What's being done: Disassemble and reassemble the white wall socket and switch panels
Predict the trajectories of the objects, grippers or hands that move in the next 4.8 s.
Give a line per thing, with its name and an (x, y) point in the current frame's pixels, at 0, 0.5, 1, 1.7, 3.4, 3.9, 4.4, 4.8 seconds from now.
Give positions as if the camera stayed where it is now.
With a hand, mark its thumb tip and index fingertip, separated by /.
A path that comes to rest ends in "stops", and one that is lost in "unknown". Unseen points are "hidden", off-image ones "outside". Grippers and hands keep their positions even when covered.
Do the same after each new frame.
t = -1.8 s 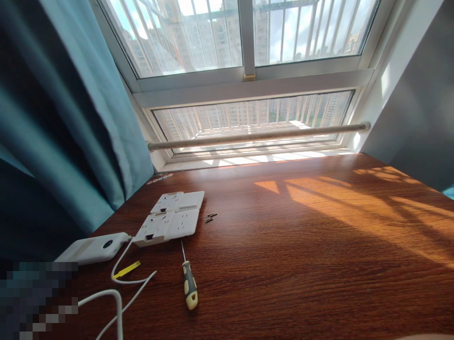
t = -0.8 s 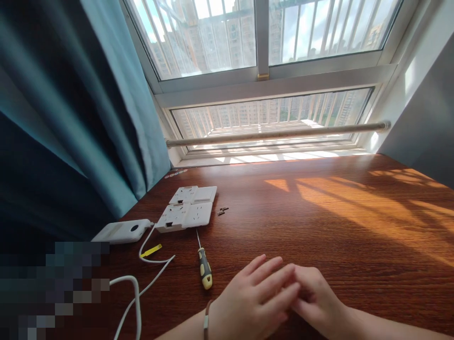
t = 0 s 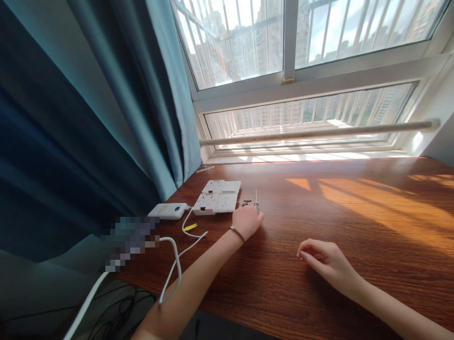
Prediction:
yellow and gray screwdriver: (257, 207) (259, 204) (283, 204) (373, 207) (369, 212) stops
white and gray wall socket: (226, 201) (226, 201) (226, 201) (227, 197) (296, 203) (287, 213) (282, 211) (286, 207)
white faceplate frame: hidden hidden hidden hidden (297, 202) (288, 212) (283, 209) (290, 197)
left hand: (261, 213)/(253, 217) (265, 208)/(258, 211) (285, 208)/(283, 221) (241, 215)/(240, 202) (296, 215)/(281, 187) (296, 230)/(293, 202) (300, 227)/(291, 213) (291, 207)/(282, 202)
right hand: (302, 253)/(301, 260) (303, 253)/(303, 260) (291, 207)/(284, 212) (368, 205)/(376, 211) (304, 201)/(297, 200) (293, 208)/(292, 219) (291, 225)/(286, 217) (296, 210)/(288, 207)

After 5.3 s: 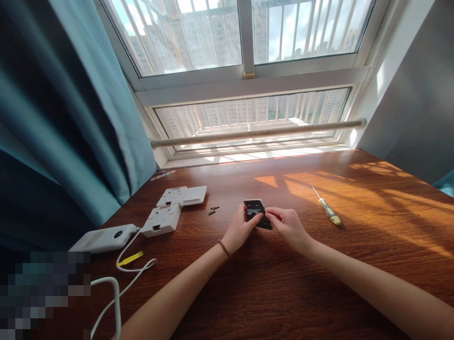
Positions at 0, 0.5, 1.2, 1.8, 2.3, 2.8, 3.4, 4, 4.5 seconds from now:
white and gray wall socket: (257, 212) (258, 215) (258, 212) (260, 213) (255, 207) (254, 206) (253, 206) (275, 217) (278, 216)
white faceplate frame: (260, 203) (262, 204) (259, 201) (263, 202) (260, 203) (284, 190) (302, 201) stops
left hand: (261, 214)/(254, 211) (261, 216)/(256, 213) (264, 221)/(256, 209) (267, 223)/(257, 210) (258, 215)/(258, 203) (258, 221)/(257, 200) (257, 220)/(255, 199) (267, 235)/(263, 216) (182, 213)/(158, 209)
right hand: (266, 214)/(257, 217) (269, 216)/(262, 218) (268, 216)/(260, 213) (274, 216)/(266, 212) (264, 217)/(260, 202) (286, 206)/(275, 202) (307, 210)/(296, 210) (276, 235)/(268, 204) (280, 233)/(272, 203)

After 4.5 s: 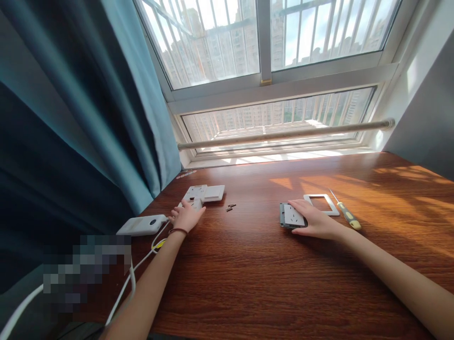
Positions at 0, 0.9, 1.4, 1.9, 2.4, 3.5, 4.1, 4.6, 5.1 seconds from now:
white and gray wall socket: (293, 215) (294, 216) (294, 217) (296, 217) (285, 219) stops
white square mounting box: (187, 208) (208, 196) (262, 204) (267, 216) (275, 227) (283, 226) (284, 226) stops
left hand: (203, 207)/(183, 203) (220, 205)/(197, 184) (253, 201)/(261, 198) (260, 205)/(262, 204) (273, 213)/(274, 208) (277, 239)/(275, 205) (278, 235)/(274, 204) stops
right hand: (295, 232)/(287, 203) (296, 233)/(287, 204) (296, 232)/(288, 203) (299, 232)/(291, 201) (288, 237)/(284, 197) (295, 235)/(288, 199) (299, 234)/(293, 195) (302, 234)/(294, 193) (306, 230)/(296, 192)

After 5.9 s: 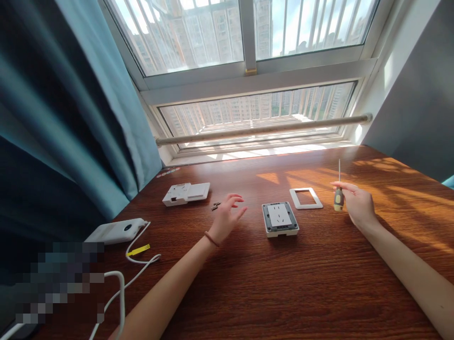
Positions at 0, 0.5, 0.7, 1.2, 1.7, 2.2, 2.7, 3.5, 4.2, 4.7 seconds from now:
yellow and gray screwdriver: (339, 194) (352, 190) (351, 190) (351, 184) (310, 182) (307, 186) (308, 185) (308, 186) (298, 181) (290, 186)
small dark screw: (215, 206) (213, 207) (213, 208) (218, 205) (262, 201) (264, 204) (265, 202) (266, 203) (271, 205) (267, 210)
left hand: (245, 208)/(244, 202) (213, 210)/(213, 208) (213, 210)/(213, 210) (218, 207)/(218, 207) (264, 203)/(264, 200) (263, 206)/(258, 197) (267, 213)/(264, 202) (266, 216)/(266, 203) (272, 227)/(272, 206) (272, 227)/(269, 201)
right hand: (341, 190)/(333, 184) (342, 185)/(339, 182) (346, 183)/(339, 183) (341, 178)/(339, 180) (304, 177)/(311, 188) (302, 181)/(308, 191) (302, 180)/(307, 189) (303, 179)/(306, 189) (286, 183)/(294, 190) (279, 189)/(287, 195)

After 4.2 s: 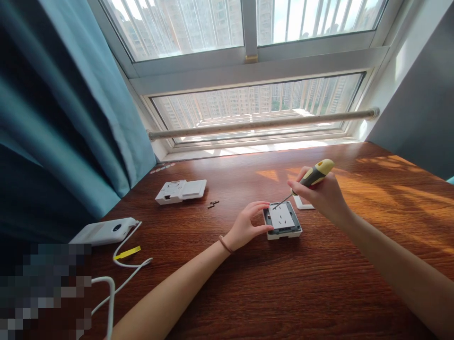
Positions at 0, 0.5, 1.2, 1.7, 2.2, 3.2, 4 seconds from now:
yellow and gray screwdriver: (305, 182) (295, 187) (294, 190) (278, 185) (280, 184) (281, 189) (284, 189)
small dark screw: (274, 209) (269, 213) (267, 216) stops
left hand: (273, 230)/(273, 208) (273, 230)/(270, 202) (275, 242)/(271, 203) stops
right hand: (290, 184)/(300, 191) (282, 190)/(290, 196) (280, 193)/(289, 198) (270, 199)/(273, 195) (266, 191)/(266, 184) (282, 199)/(273, 189) (279, 200)/(286, 192)

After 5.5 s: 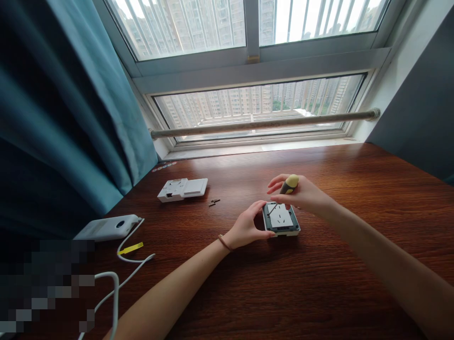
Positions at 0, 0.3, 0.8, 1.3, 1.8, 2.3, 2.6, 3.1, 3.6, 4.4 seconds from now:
yellow and gray screwdriver: (285, 190) (285, 189) (286, 189) (303, 177) (349, 201) (343, 204) (342, 204) (343, 204) (326, 229) (319, 227)
small dark screw: (212, 205) (212, 205) (212, 205) (212, 205) (212, 205) (211, 207) (211, 206) (244, 203) (268, 220) (267, 220)
left hand: (275, 237)/(272, 203) (275, 237)/(270, 203) (276, 237)/(272, 203) (274, 238)/(270, 203) (255, 213)/(252, 194) (209, 208)/(209, 207) (210, 206)/(209, 207) (244, 209)/(244, 203) (267, 225)/(267, 220) (265, 224)/(267, 215)
right hand: (272, 200)/(270, 190) (275, 195)/(287, 198) (280, 200)/(275, 192) (293, 170)/(301, 184) (347, 188)/(355, 204) (340, 191)/(347, 204) (340, 191)/(347, 204) (341, 190)/(348, 203) (311, 226)/(309, 224) (308, 224)/(305, 223)

